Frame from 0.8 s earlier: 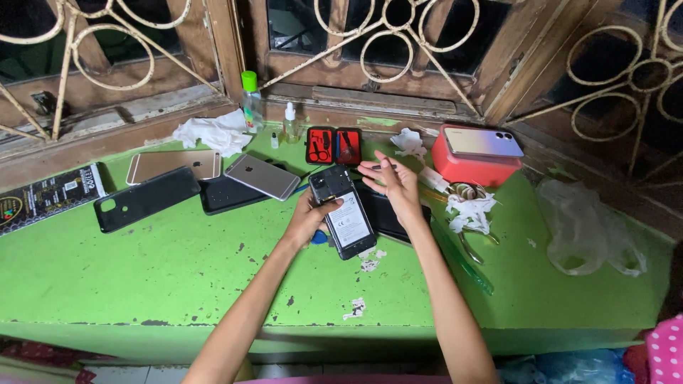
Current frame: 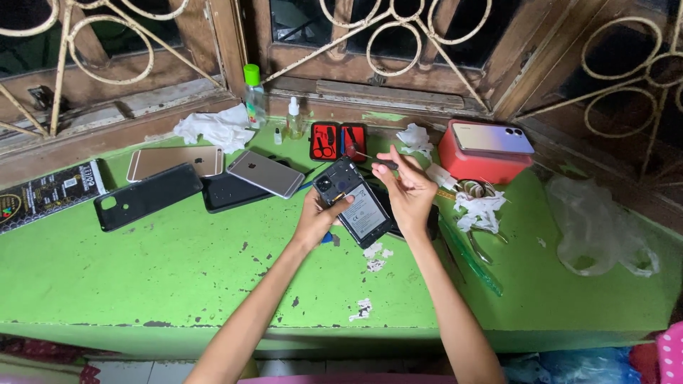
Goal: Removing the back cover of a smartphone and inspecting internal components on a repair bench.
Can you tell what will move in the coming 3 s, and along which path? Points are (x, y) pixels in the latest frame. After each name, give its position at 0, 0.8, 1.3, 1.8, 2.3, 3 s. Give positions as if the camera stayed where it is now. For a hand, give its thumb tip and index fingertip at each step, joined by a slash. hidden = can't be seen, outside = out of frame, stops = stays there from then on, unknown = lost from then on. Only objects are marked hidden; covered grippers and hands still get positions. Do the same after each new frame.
small black screwdriver: (379, 161) (374, 159) (368, 161) stops
right hand: (379, 168)/(390, 147) (376, 164)/(388, 149) (365, 165)/(375, 150) (362, 165)/(370, 153) (363, 161)/(362, 153) (362, 165)/(373, 170)

